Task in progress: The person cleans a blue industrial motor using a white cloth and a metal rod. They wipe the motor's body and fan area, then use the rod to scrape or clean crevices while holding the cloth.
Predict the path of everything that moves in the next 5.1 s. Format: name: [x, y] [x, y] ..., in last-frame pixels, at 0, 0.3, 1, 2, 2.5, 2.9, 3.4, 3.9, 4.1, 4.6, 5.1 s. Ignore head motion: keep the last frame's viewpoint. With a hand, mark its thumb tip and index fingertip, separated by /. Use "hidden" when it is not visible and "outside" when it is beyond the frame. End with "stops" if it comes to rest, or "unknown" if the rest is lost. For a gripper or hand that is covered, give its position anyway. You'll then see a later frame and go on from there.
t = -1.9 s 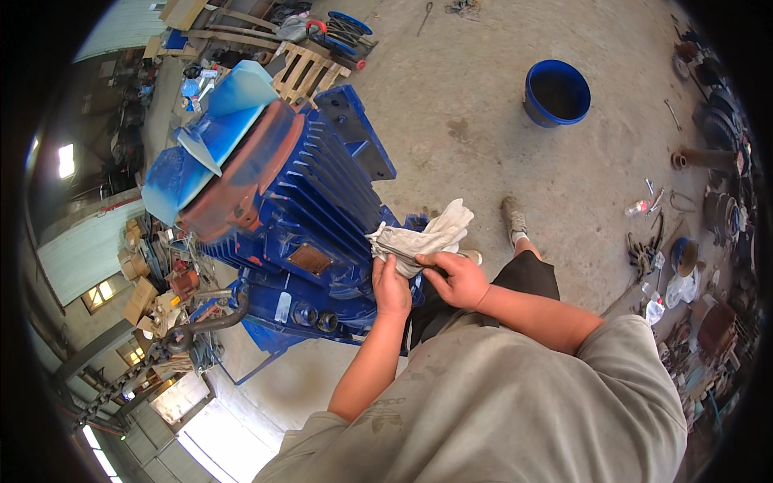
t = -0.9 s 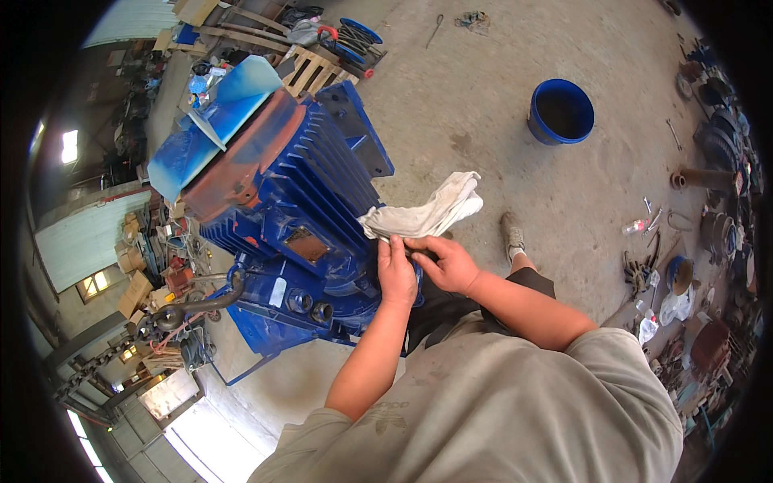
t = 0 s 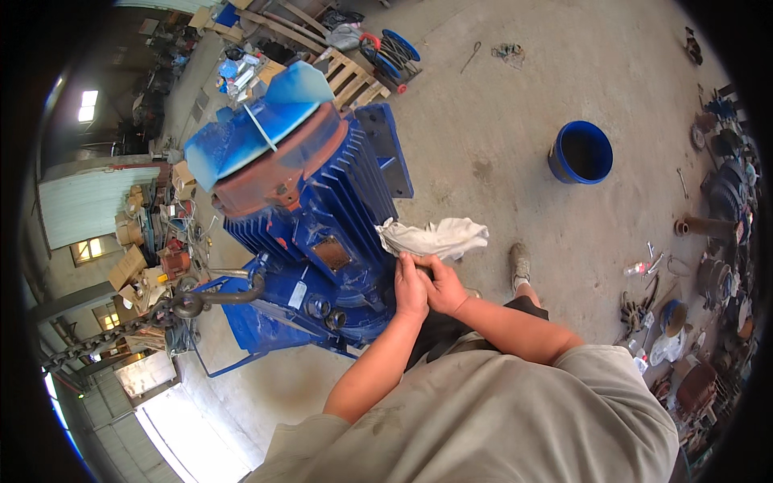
white cloth: [430, 238] [423, 221] [414, 223] [409, 198] [425, 211] [450, 260] [451, 275] [469, 263] [460, 275] [451, 270] [453, 277]
pointed metal rod with dark handle: hidden hidden hidden hidden [417, 252] [449, 294] [486, 263] [450, 254] [427, 240] [383, 252] [413, 270]
left hand: [400, 250]/[419, 248] [401, 232]/[416, 232] [393, 241]/[408, 243] [384, 221]/[402, 218] [396, 237]/[412, 238] [410, 260]/[423, 256] [433, 299]/[429, 282] [426, 314]/[423, 299] [403, 301]/[405, 288] [396, 291]/[390, 274] [419, 305]/[408, 283]
right hand: [415, 270]/[411, 257] [416, 253]/[411, 240] [403, 255]/[403, 241] [397, 236]/[398, 218] [401, 244]/[403, 228] [452, 302]/[447, 288] [482, 286]/[482, 284] [448, 276]/[453, 265] [424, 268]/[428, 251] [389, 271]/[392, 252] [408, 286]/[412, 273]

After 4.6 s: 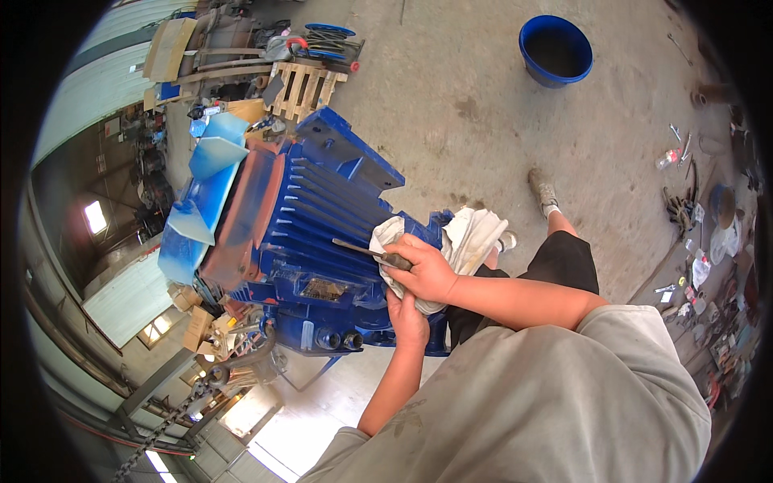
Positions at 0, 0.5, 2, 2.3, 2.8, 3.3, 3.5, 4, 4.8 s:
white cloth: [453, 244] [464, 246] [405, 222] [417, 226] [389, 208] [383, 196] [376, 196] [376, 200] [361, 189]
pointed metal rod with dark handle: [376, 255] [420, 254] [364, 149] [370, 190] [390, 174] [366, 177] [385, 176] [390, 181] [361, 191]
left hand: [408, 282]/[400, 265] [438, 284]/[424, 264] [398, 228]/[416, 220] [380, 212]/[393, 194] [341, 202]/[362, 180] [329, 204]/[346, 176] [340, 196]/[350, 174] [339, 201]/[351, 189] [357, 197]/[366, 171]
right hand: [388, 270]/[383, 252] [419, 272]/[420, 257] [379, 195]/[378, 185] [392, 209]/[381, 201] [415, 168]/[412, 167] [393, 166]/[393, 161] [401, 172]/[405, 166] [401, 184]/[397, 172] [393, 194]/[373, 184]

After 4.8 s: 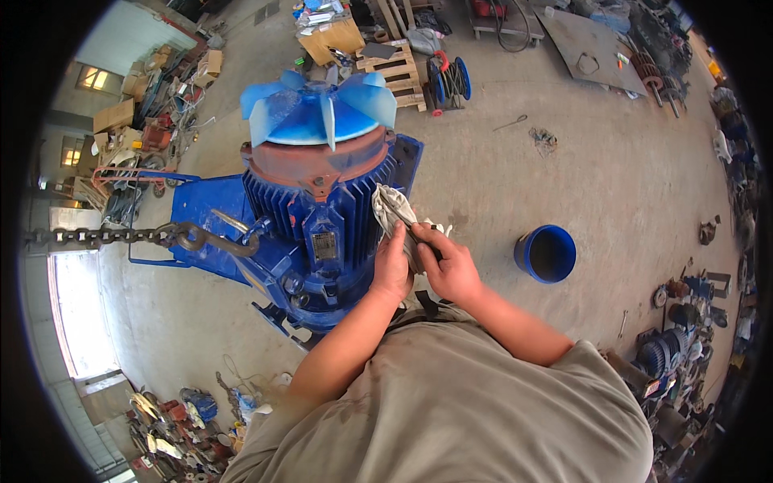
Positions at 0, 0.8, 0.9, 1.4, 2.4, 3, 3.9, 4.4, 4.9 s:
white cloth: [400, 217] [379, 225] [381, 230] [428, 266] [396, 248] [398, 261] [404, 285] [392, 287] [389, 293]
pointed metal rod with dark handle: [408, 225] [406, 247] [403, 249] [407, 251] [414, 257] [408, 253] [471, 269] [462, 266] [461, 281]
left hand: [396, 221]/[411, 211] [384, 230]/[396, 227] [383, 235]/[395, 234] [392, 280]/[392, 290] [387, 263]/[387, 254] [388, 248]/[389, 241] [352, 281]/[365, 276] [370, 291]/[364, 274] [352, 283]/[335, 265]
right hand: [424, 248]/[419, 230] [407, 258]/[401, 241] [404, 261]/[400, 246] [405, 293]/[399, 286] [429, 269]/[424, 262] [419, 266]/[414, 263] [486, 286]/[476, 288] [479, 279]/[471, 283] [476, 295]/[469, 297]

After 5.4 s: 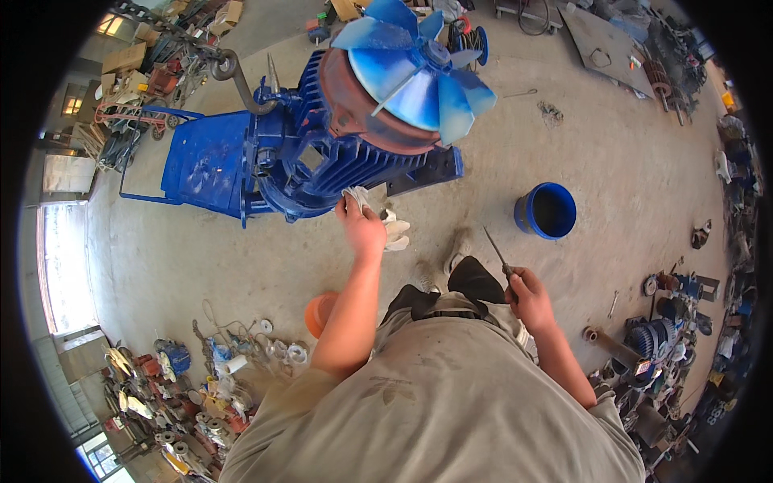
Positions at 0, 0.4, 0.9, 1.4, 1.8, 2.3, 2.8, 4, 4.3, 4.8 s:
white cloth: [382, 221] [395, 216] [447, 225] [430, 205] [422, 182] [437, 184] [416, 193] [399, 187] [393, 219] [357, 224]
pointed metal rod with dark handle: [501, 260] [514, 234] [508, 227] [464, 197] [448, 179] [450, 170] [402, 177] [393, 186] [391, 188] [361, 215]
left hand: [365, 206]/[348, 188] [381, 194]/[362, 177] [429, 204]/[421, 189] [391, 185]/[393, 176] [395, 173]/[406, 170] [402, 166]/[412, 162] [401, 184]/[396, 181] [387, 178]/[384, 176] [367, 213]/[371, 210] [348, 218]/[356, 216]
right hand: [513, 273]/[504, 273] [526, 247]/[517, 246] [523, 240]/[515, 235] [490, 214]/[478, 192] [482, 201]/[465, 181] [480, 188]/[462, 168] [441, 181]/[410, 164] [411, 149]/[384, 155] [412, 192]/[395, 186] [374, 228]/[372, 218]

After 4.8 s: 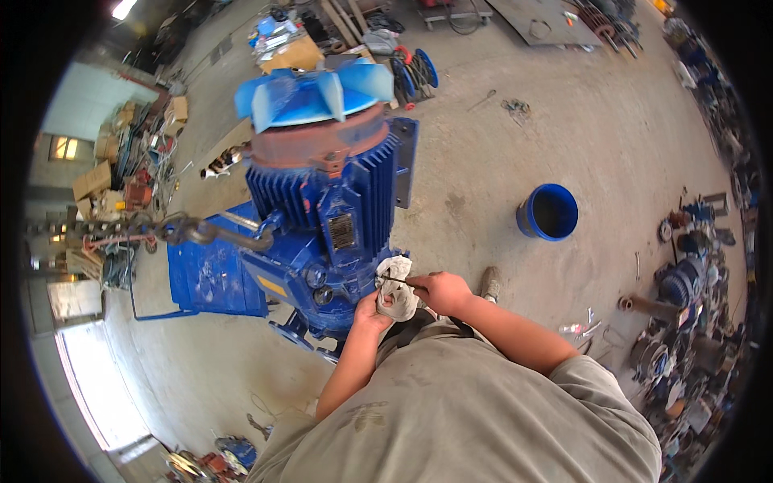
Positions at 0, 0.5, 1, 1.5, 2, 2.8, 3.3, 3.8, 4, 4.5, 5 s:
white cloth: [395, 289] [422, 291] [445, 238] [437, 209] [452, 213] [434, 234] [424, 277] [430, 266] [431, 249] [418, 228] [430, 229]
pointed metal rod with dark handle: [400, 281] [464, 278] [477, 228] [471, 206] [449, 162] [424, 194] [448, 242] [457, 249] [454, 237] [427, 208] [449, 228]
left hand: [384, 286]/[391, 281] [381, 282]/[400, 277] [424, 228]/[422, 217] [415, 207]/[429, 205] [418, 210]/[427, 198] [413, 236]/[411, 227] [413, 264]/[418, 262] [412, 258]/[414, 253] [405, 250]/[408, 248] [387, 226]/[401, 222] [386, 231]/[401, 223]
right hand: [417, 290]/[410, 281] [478, 286]/[469, 275] [494, 236]/[480, 226] [485, 220]/[472, 204] [479, 166]/[465, 164] [440, 197]/[437, 194] [456, 249]/[455, 241] [468, 256]/[463, 252] [465, 240]/[458, 239] [440, 217]/[433, 210] [466, 238]/[459, 231]

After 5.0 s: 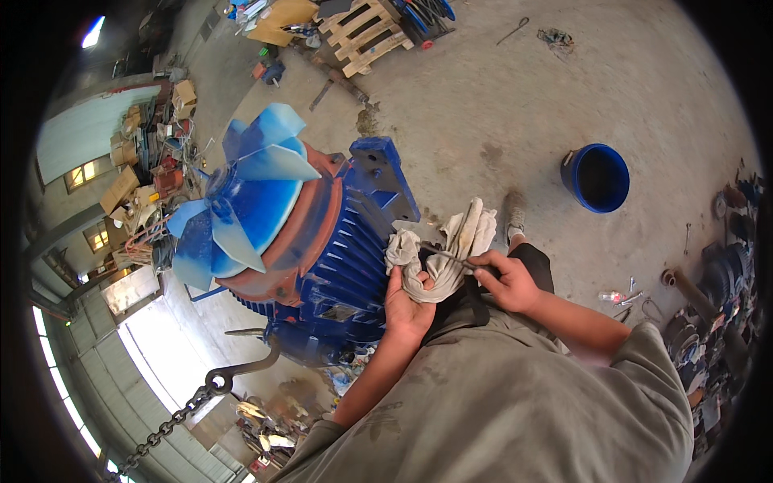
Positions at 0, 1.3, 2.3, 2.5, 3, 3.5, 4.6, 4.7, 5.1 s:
white cloth: [440, 256] [417, 265] [437, 272] [443, 269] [444, 268] [435, 259] [432, 269] [432, 271] [445, 238]
pointed metal rod with dark handle: [459, 261] [425, 251] [401, 266] [403, 264] [455, 259] [434, 257] [418, 261] stops
left hand: [392, 262]/[407, 254] [394, 268]/[410, 255] [415, 263]/[415, 248] [418, 260]/[418, 247] [431, 265]/[434, 252] [414, 263]/[421, 253] [406, 260]/[416, 253] [409, 261]/[418, 252] [410, 268]/[416, 258]
right hand: [476, 274]/[470, 263] [448, 264]/[442, 252] [427, 267]/[424, 259] [426, 266]/[423, 258] [470, 266]/[468, 257] [446, 260]/[446, 253] [437, 272]/[442, 263] [434, 271]/[438, 263] [428, 271]/[429, 260]

